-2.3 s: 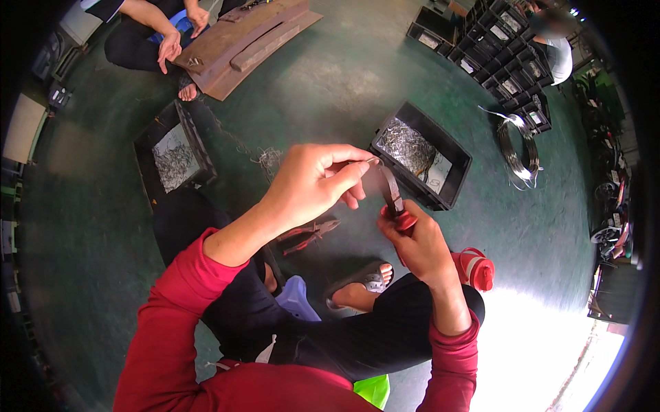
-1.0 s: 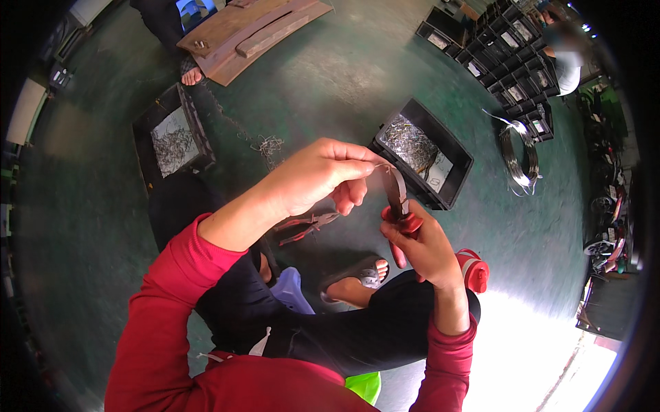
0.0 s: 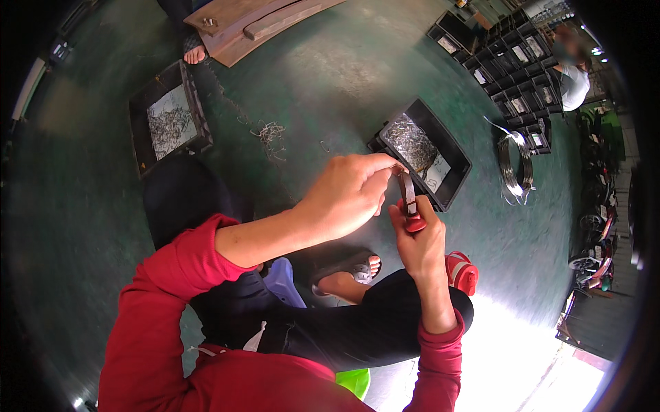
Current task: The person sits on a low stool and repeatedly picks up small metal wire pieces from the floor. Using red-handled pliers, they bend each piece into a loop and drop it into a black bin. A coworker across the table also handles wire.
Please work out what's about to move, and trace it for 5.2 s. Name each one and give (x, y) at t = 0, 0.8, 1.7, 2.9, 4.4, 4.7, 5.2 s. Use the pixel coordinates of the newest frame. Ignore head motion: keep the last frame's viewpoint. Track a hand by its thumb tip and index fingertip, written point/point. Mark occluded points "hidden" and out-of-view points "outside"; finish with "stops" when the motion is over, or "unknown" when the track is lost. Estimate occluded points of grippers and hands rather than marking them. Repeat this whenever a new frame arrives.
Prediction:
red-handled pliers: (410, 209) (418, 211) (422, 255) (417, 212) (418, 208) (422, 208) (422, 218)
small metal wire hook: (325, 146) (325, 146) (316, 154) (401, 162) (408, 167) (410, 165) (411, 179)
left hand: (388, 170)/(403, 173) (387, 181)/(397, 166) (317, 152)/(319, 148) (410, 163)/(414, 168) (401, 181)/(418, 177) (406, 170)/(421, 169) (408, 178)/(426, 177)
right hand: (391, 208)/(405, 208) (403, 221)/(411, 214) (424, 264)/(435, 253) (404, 228)/(409, 222) (396, 210)/(408, 211) (398, 215)/(409, 217) (397, 226)/(404, 227)

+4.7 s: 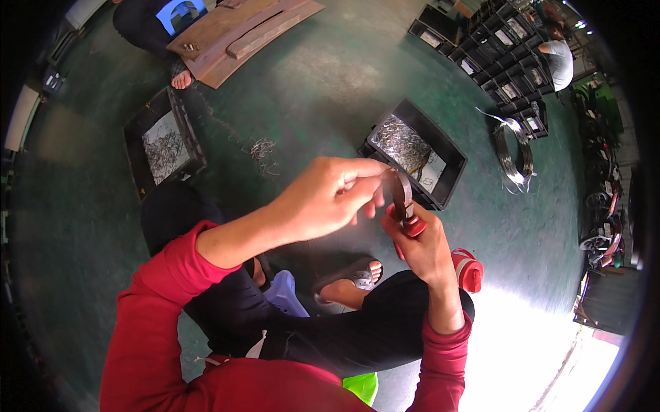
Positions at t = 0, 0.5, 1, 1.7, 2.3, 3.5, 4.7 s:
red-handled pliers: (407, 212) (408, 222) (408, 223) (405, 219) (403, 207) (391, 228) (399, 211)
small metal wire hook: (390, 170) (391, 184) (390, 188) (388, 186) (381, 169) (361, 143) (366, 163)
left hand: (379, 177)/(397, 173) (382, 185)/(404, 181) (382, 196)/(407, 188) (375, 196)/(397, 185) (368, 176)/(381, 177) (361, 143)/(380, 151) (358, 130)/(373, 153)
right hand: (383, 222)/(395, 222) (382, 232)/(391, 232) (381, 230)/(394, 227) (382, 218)/(395, 217) (386, 218)/(398, 210) (371, 241)/(367, 239) (386, 214)/(404, 210)

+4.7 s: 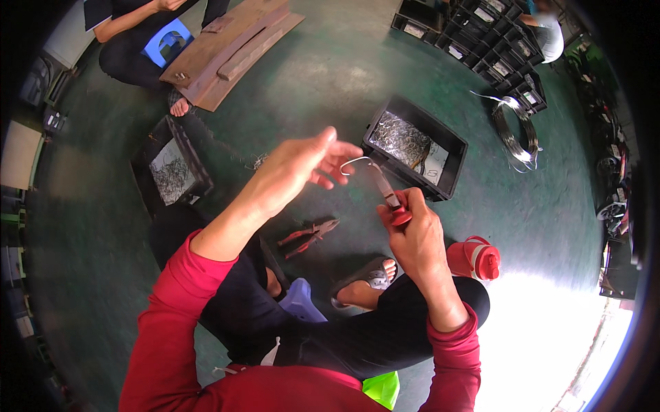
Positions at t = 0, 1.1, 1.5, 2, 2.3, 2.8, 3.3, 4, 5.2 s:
red-handled pliers: (394, 204) (375, 219) (375, 224) (394, 212) (389, 213) (401, 231) (399, 225) (404, 224) (403, 218)
small metal wire hook: (354, 162) (356, 162) (357, 162) (365, 164) (358, 173) (350, 172) (374, 181) (380, 184) (376, 174)
left hand: (331, 130)/(356, 150) (352, 171)/(377, 155) (350, 174)/(378, 161) (351, 167)/(373, 161) (353, 176)/(359, 172) (352, 168)/(356, 167) (365, 184)/(375, 179) (368, 190)/(381, 192) (362, 185)/(376, 177)
right hand: (382, 209)/(400, 202) (352, 224)/(356, 234) (354, 232)/(354, 248) (375, 228)/(387, 224) (382, 228)/(396, 219) (398, 246)/(408, 233) (386, 239)/(392, 230) (383, 237)/(391, 238) (386, 234)/(390, 225)

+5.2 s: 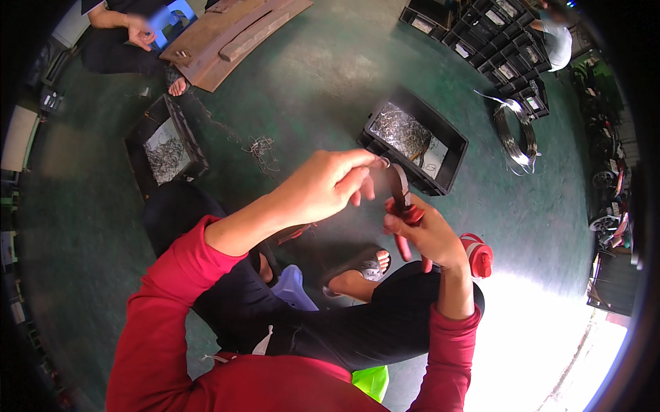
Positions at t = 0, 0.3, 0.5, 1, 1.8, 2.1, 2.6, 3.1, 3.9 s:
red-handled pliers: (404, 209) (410, 235) (408, 241) (407, 256) (399, 255) (400, 254) (398, 257) (403, 259) (350, 239)
small metal wire hook: (382, 162) (383, 155) (426, 111) hidden hidden hidden hidden hidden hidden
left hand: (366, 172)/(381, 165) (371, 163)/(374, 164) (425, 116)/(419, 104) (272, 156)/(268, 147) (236, 152)/(231, 148) (232, 145)/(226, 147) (292, 162)/(286, 151) (301, 164)/(295, 147) (271, 121)/(278, 113)
right hand: (386, 224)/(391, 215) (406, 247)/(420, 235) (406, 252)/(419, 243) (408, 268)/(417, 251) (400, 266)/(405, 245) (398, 263)/(405, 243) (398, 267)/(403, 245) (405, 266)/(409, 246) (355, 256)/(359, 235)

